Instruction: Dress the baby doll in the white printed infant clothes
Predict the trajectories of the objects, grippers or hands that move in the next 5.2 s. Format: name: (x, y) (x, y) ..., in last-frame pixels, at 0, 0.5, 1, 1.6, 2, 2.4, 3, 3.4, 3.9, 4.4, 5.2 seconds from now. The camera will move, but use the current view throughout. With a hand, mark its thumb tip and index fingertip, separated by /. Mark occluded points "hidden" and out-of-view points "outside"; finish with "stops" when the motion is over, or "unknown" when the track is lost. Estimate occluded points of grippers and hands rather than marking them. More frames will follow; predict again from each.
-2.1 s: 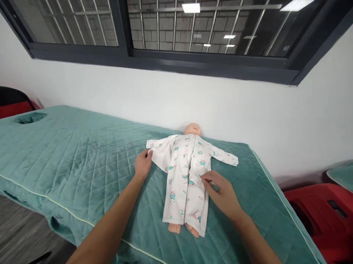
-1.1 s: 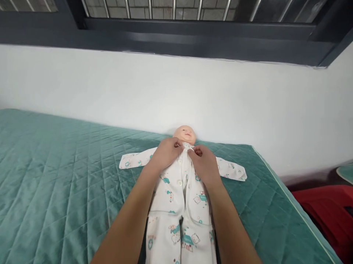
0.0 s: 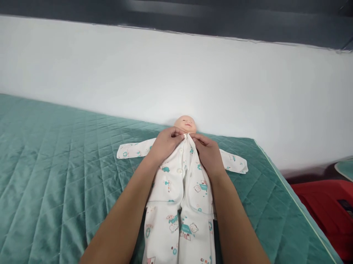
left hand: (185, 136)/(187, 137) (185, 137)/(186, 138) (185, 137)/(187, 138) (185, 137)/(186, 138) (186, 139)/(188, 135) (183, 141)/(188, 136) (182, 137)/(190, 137) (183, 136)/(190, 137) (184, 136)/(190, 136) (184, 155)/(184, 156) (185, 154)/(184, 154)
right hand: (193, 138)/(187, 135) (189, 141)/(186, 135) (189, 140)/(190, 138) (187, 142)/(186, 139) (187, 144)/(186, 139) (187, 143)/(189, 139) (191, 141)/(188, 140) (190, 142)/(183, 141) (191, 147)/(197, 156) (191, 158)/(195, 167) (188, 157)/(188, 157)

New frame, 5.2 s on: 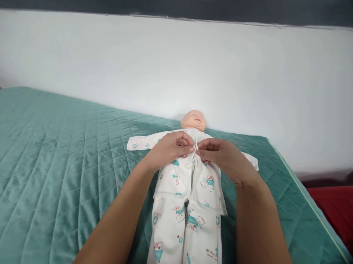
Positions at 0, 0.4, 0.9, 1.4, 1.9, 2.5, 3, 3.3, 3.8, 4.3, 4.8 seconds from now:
left hand: (195, 148)/(194, 148) (200, 147)/(192, 147) (198, 148)/(193, 145) (193, 150)/(192, 145) (189, 152)/(191, 147) (189, 167)/(188, 169) (189, 170)/(184, 172) (190, 172)/(186, 173) (196, 174)/(191, 175) stops
right hand: (197, 152)/(197, 151) (192, 152)/(194, 152) (192, 155)/(192, 150) (194, 151)/(193, 150) (198, 152)/(197, 154) (190, 173)/(207, 181) (196, 172)/(205, 180) (194, 172)/(197, 177) (203, 169)/(208, 180) (195, 167)/(198, 180) (198, 164)/(197, 174)

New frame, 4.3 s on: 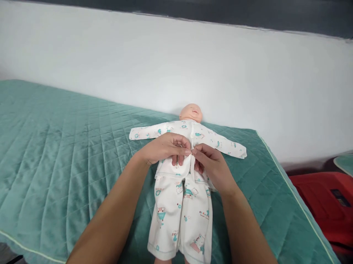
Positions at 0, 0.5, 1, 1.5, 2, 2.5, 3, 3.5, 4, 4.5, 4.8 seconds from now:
white printed baby shirt: (192, 143) (192, 143) (191, 143) (191, 142) (190, 144) (189, 145) (180, 146) (187, 144) (190, 147) (188, 147) (187, 146)
left hand: (195, 152)/(190, 155) (194, 153)/(190, 155) (188, 154)/(189, 157) (183, 155)/(188, 150) (184, 158)/(187, 154) (184, 150)/(185, 156) (157, 155)/(159, 152) (158, 175)/(159, 173) (156, 179)/(155, 181) (137, 161)/(142, 152) (134, 138)/(132, 128)
right hand: (192, 148)/(195, 159) (195, 145)/(194, 154) (194, 145)/(193, 154) (194, 146)/(192, 154) (201, 143)/(198, 150) (197, 147)/(194, 146) (180, 160)/(177, 151) (177, 175)/(174, 174) (178, 178)/(172, 178) (224, 165)/(221, 159) (215, 183)/(211, 176)

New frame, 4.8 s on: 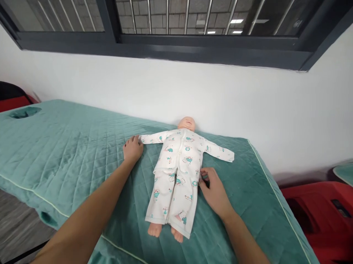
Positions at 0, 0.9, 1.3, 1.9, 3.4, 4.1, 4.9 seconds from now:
white printed baby pants: (174, 199) (174, 199) (174, 199) (174, 199) (171, 195) (175, 189) (173, 196)
right hand: (201, 177)/(199, 172) (204, 175)/(202, 174) (226, 159)/(229, 153) (219, 181)/(222, 171) (170, 239)/(165, 228) (181, 228)/(181, 231) (186, 245)/(184, 244)

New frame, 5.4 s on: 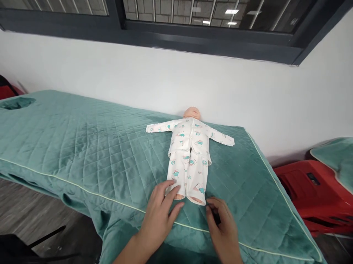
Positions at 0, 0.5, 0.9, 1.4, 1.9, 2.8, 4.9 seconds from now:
left hand: (178, 200)/(180, 187) (178, 200)/(185, 198) (177, 204)/(185, 200) (178, 201)/(185, 199) stops
right hand: (207, 206)/(205, 202) (207, 207)/(203, 204) (206, 207)/(205, 199) (198, 203)/(192, 201) (199, 211)/(190, 207) (204, 210)/(202, 207) unknown

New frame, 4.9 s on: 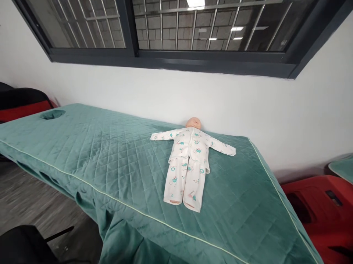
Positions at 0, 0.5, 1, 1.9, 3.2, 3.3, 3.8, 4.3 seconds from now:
crumpled cream baby garment: hidden hidden (201, 219) (248, 187) (237, 163) stops

